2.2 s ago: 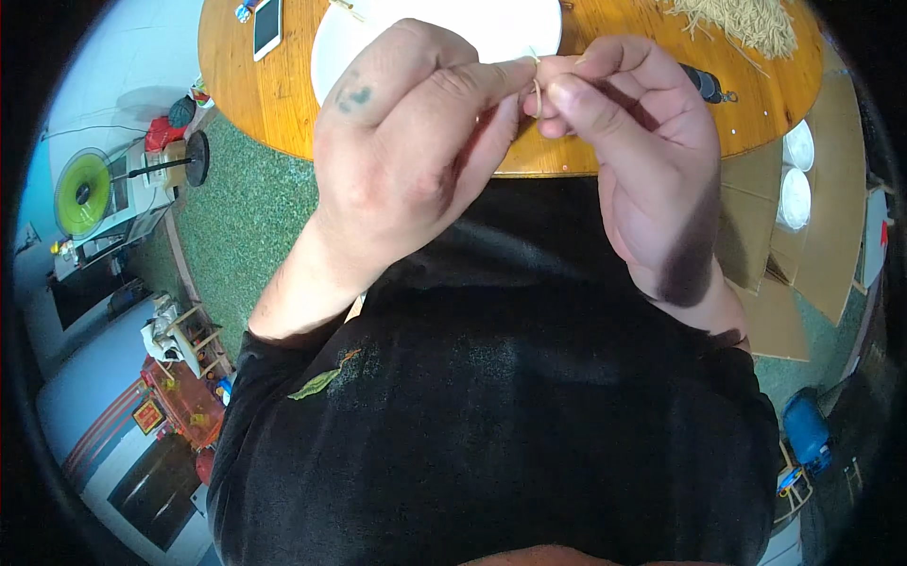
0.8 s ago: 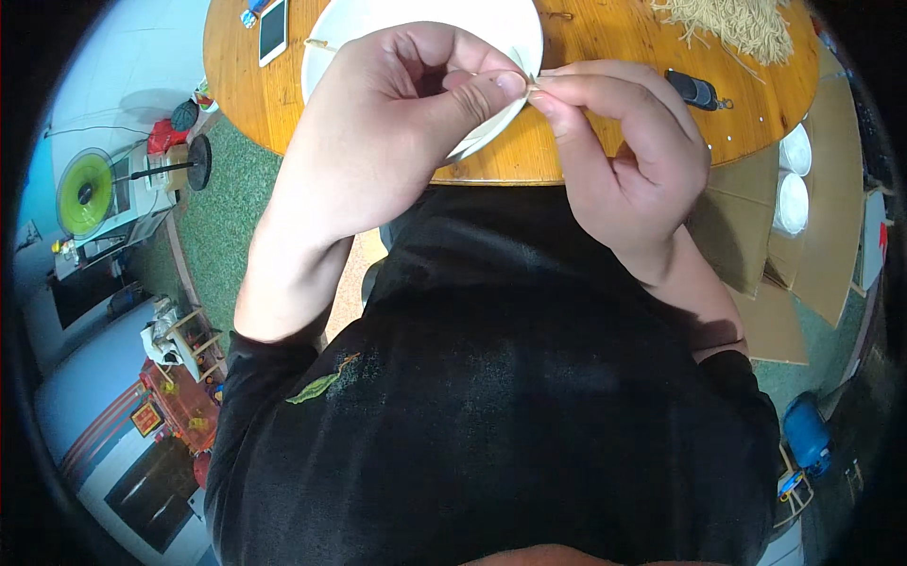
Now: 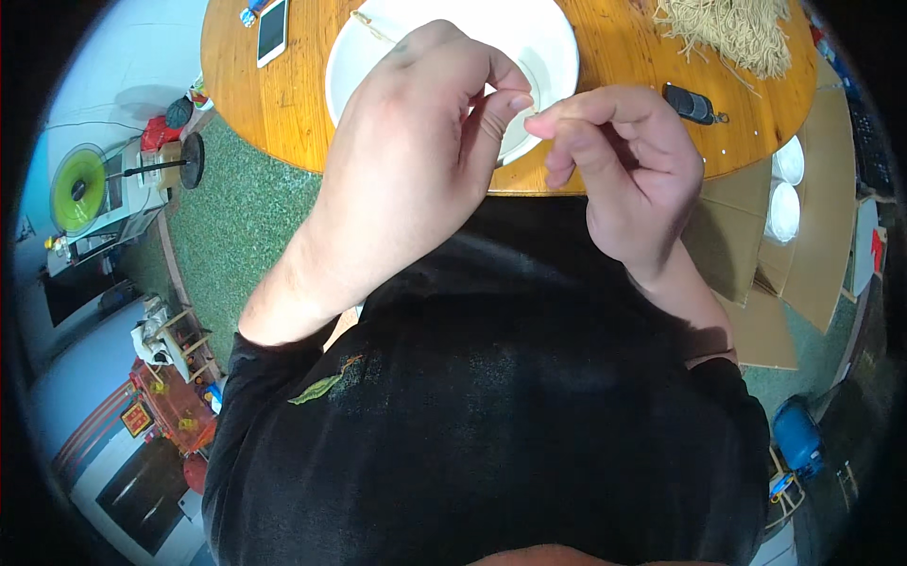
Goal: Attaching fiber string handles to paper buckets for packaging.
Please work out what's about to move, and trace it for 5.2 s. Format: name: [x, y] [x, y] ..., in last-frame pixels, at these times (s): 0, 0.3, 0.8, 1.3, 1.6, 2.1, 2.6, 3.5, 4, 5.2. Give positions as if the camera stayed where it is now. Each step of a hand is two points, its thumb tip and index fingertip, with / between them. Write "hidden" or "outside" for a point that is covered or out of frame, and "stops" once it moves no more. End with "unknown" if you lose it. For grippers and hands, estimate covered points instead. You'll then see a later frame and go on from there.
orange paper bucket: [453, 64] [450, 57] [423, 64] [441, 67] [444, 72] [444, 71] [444, 68] [457, 66] stops
tan fiber string: [533, 113] [525, 109] [588, 114] [573, 70] [574, 77] [564, 82] [562, 90] [568, 96] [570, 97] [574, 86]
left hand: [507, 92]/[499, 87] [480, 90]/[487, 62] [573, 116]/[629, 104] [520, 119]/[520, 93] [531, 119]/[530, 107] [537, 122]/[522, 120] [539, 112]/[536, 105] [551, 123]/[543, 121] [552, 108]/[548, 98] [560, 90]/[546, 84]
right hand: [570, 135]/[566, 126] [569, 113]/[562, 96] [557, 115]/[535, 98] [565, 105]/[554, 89] [568, 113]/[564, 100] [568, 110]/[557, 96] [596, 93]/[583, 78] [601, 105]/[606, 76] [577, 103]/[585, 100] [571, 103]/[633, 117]

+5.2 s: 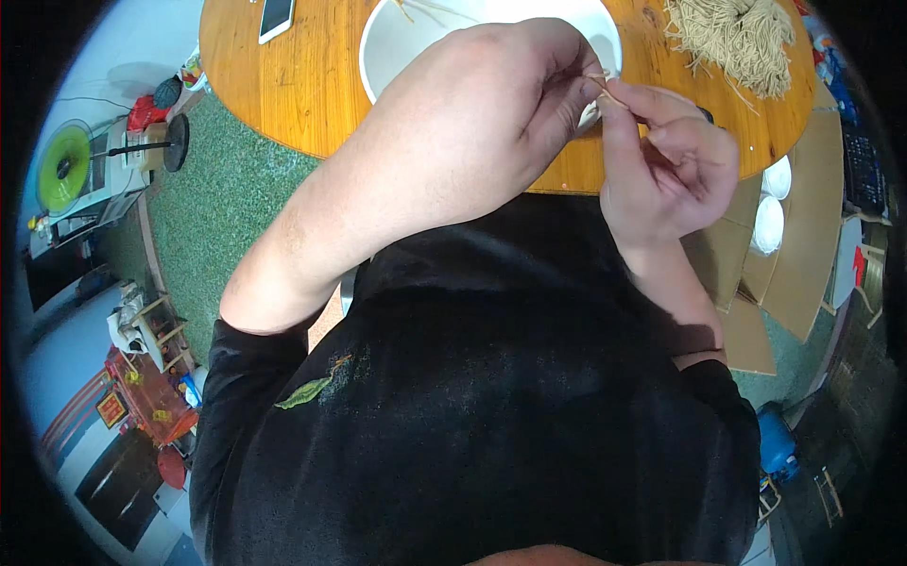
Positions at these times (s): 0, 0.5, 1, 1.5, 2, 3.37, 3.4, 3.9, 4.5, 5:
orange paper bucket: [490, 57] [489, 57] [492, 61] [497, 57] [502, 39] [463, 11] [455, 23] outside [663, 13] hidden
tan fiber string: [602, 88] [601, 84] [605, 93] [616, 103] [622, 91] [523, 115] [501, 108] [407, 72] [495, 14] hidden
left hand: [592, 90]/[574, 83] [578, 103]/[569, 97] [572, 95]/[561, 89] [555, 117]/[558, 104] [586, 118]/[588, 100] [514, 134]/[524, 103] [492, 123]/[503, 89] [391, 98]/[384, 86] [420, 66]/[438, 51] [452, 121]/[429, 71]
right hand: [594, 104]/[656, 124] [607, 101]/[664, 114] [638, 99]/[671, 98] [664, 98]/[691, 91] [648, 88]/[673, 84] [567, 180]/[685, 95] [585, 178]/[723, 93] [729, 159]/[647, 66] [704, 135]/[739, 61] unknown

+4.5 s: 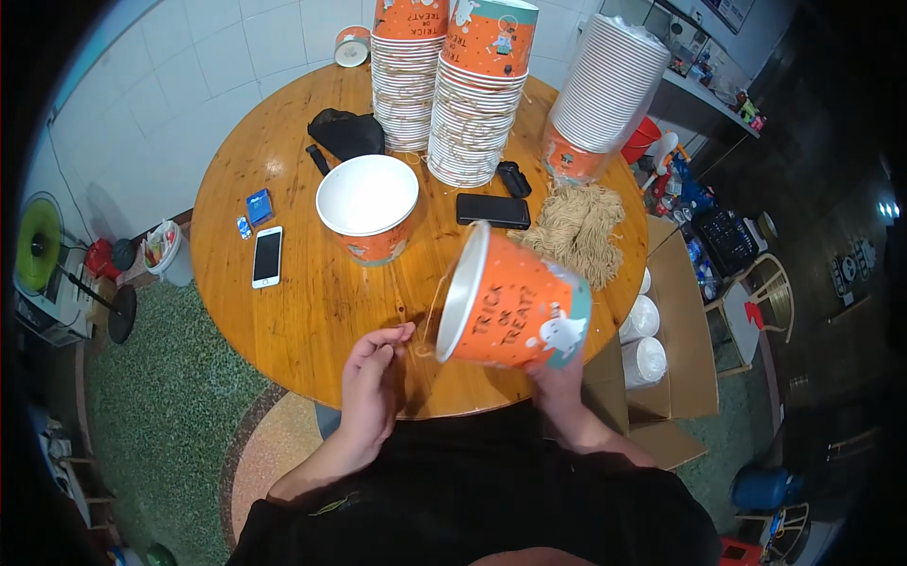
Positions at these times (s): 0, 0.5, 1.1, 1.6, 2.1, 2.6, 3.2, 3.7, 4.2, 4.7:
orange paper bucket: [510, 300] [597, 185] [493, 14] [472, 40] [472, 40] [472, 40] [472, 40] [472, 40] hidden hidden
orange paper bucket: [367, 198] [367, 198] [367, 198] [367, 198] [367, 198] [368, 241] [358, 221] [468, 284] [412, 329] [397, 314]
orange paper bucket: [374, 246] [374, 246] [374, 246] [374, 246] [363, 250] [337, 277] [359, 292] [375, 209] [383, 218] [383, 218]
left hand: [389, 349]/[398, 339] [401, 377]/[386, 345] [399, 374]/[387, 351] [397, 373]/[385, 351] [392, 360]/[379, 339] [337, 280]/[321, 259] [361, 295]/[318, 254] [370, 250]/[346, 209] [425, 394]/[426, 375] [400, 374]/[411, 361]
right hand: [534, 361]/[560, 295] [621, 207]/[639, 181] outside [420, 68]/[441, 27] [369, 237]/[373, 235] [360, 295]/[359, 294] [363, 253]/[368, 252] [495, 347]/[495, 341] [444, 384]/[444, 367] [554, 269]/[550, 265]

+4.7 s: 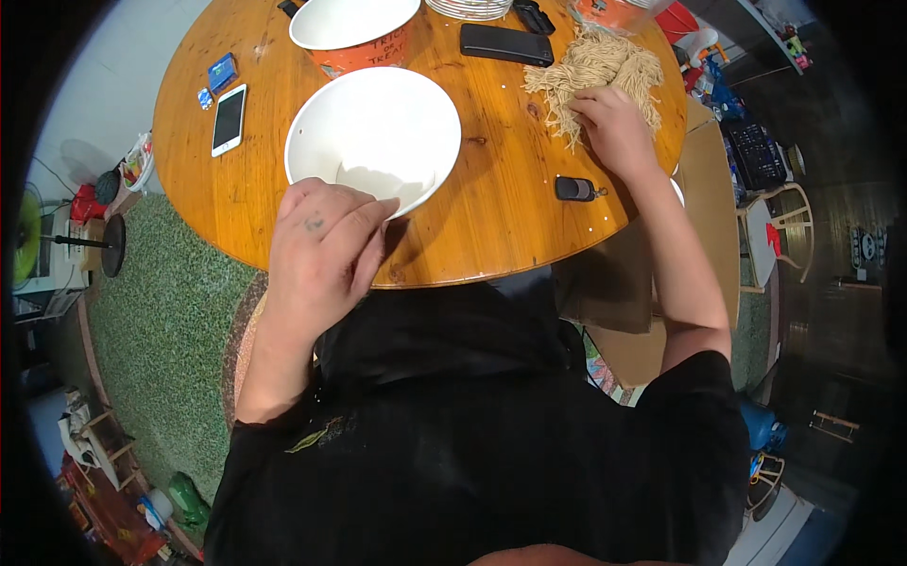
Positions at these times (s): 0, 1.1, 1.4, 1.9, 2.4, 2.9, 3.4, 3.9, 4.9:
orange paper bucket: [374, 146] [368, 144] [369, 184] [348, 192] [354, 185] [354, 185] [354, 185] [365, 193] [364, 186]
tan fiber string: hidden [463, 233] [467, 223] [444, 238] [445, 266] [447, 279] [438, 270] [422, 234] [409, 233]
left hand: [377, 227]/[390, 206] [362, 218]/[351, 179] [358, 233]/[338, 197] [294, 251]/[300, 232] [374, 303]/[356, 274] [406, 293]/[410, 274] [398, 284]/[402, 261] [375, 210]/[390, 193] [387, 224]/[404, 208]
right hand: [584, 115]/[579, 110] [446, 246]/[447, 238] [464, 228]/[462, 225] [443, 241]/[443, 235] [445, 266]/[443, 263] [437, 296]/[437, 279] [434, 272]/[440, 268] [425, 244]/[422, 243] [412, 241]/[409, 242]

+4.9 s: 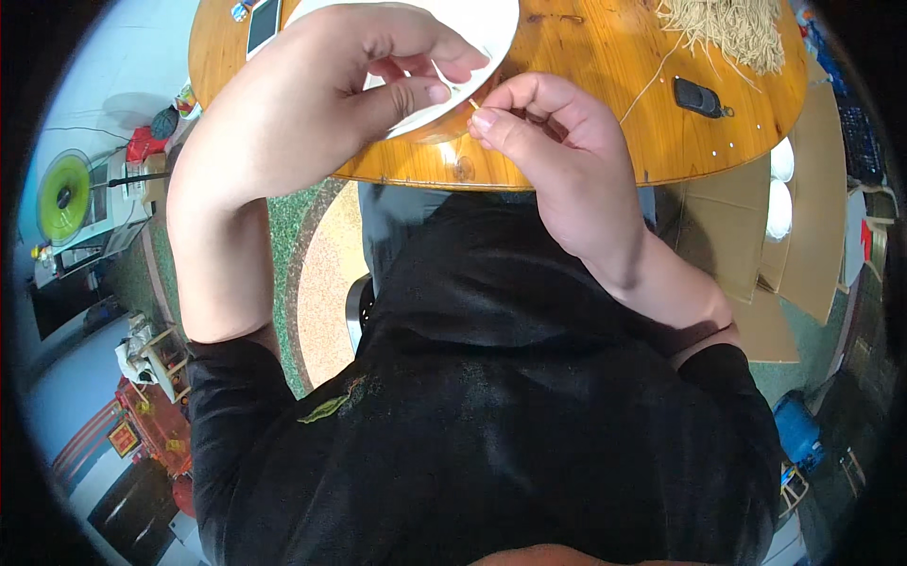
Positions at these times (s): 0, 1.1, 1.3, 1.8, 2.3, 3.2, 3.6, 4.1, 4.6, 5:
orange paper bucket: [411, 50] [385, 32] [383, 36] [385, 45] [376, 43] [376, 40] [376, 45] [363, 49] [366, 67] [373, 52]
tan fiber string: [475, 106] [497, 97] [491, 102] [507, 112] [466, 107] [481, 84] [473, 83] [464, 79] [458, 98] [454, 109]
left hand: [439, 92]/[467, 72] [456, 111]/[463, 100] [459, 116]/[473, 99] [450, 130]/[473, 97] [445, 130]/[457, 92] [446, 108]/[440, 45] [446, 111]/[448, 28] [433, 108]/[427, 24] [412, 97]/[400, 38] [411, 126]/[423, 98]
right hand: [478, 118]/[475, 120] [467, 138]/[468, 133] [469, 156]/[470, 155] [540, 110]/[536, 105] [498, 100]/[484, 83] [509, 118]/[508, 105] [483, 109]/[481, 95] [464, 99]/[476, 90] [480, 102]/[454, 105] [481, 114]/[450, 115]

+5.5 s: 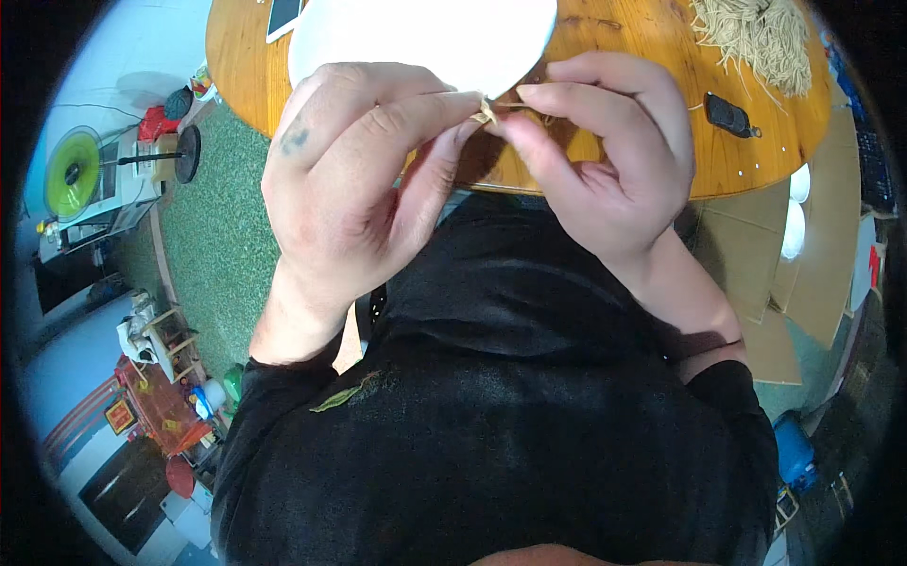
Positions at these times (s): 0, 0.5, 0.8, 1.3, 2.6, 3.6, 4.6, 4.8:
orange paper bucket: [422, 40] [427, 41] [421, 40] [415, 31] [435, 21] [437, 21] [457, 22] [462, 27]
tan fiber string: [489, 109] [481, 107] [478, 112] [486, 106] [495, 94] [507, 110] [481, 132] [456, 112]
left hand: [439, 118]/[453, 101] [436, 135]/[435, 120] [429, 156]/[431, 141] [442, 162]/[438, 142] [502, 160]/[514, 129] [489, 106]/[489, 79] [449, 69]/[427, 24] [436, 50]/[394, 1]
right hand: [514, 114]/[535, 93] [534, 93]/[550, 92] [553, 75]/[568, 71] [565, 59]/[579, 57] [509, 69]/[475, 52] [501, 142]/[506, 137] [503, 168]/[499, 162] [499, 165]/[505, 163]

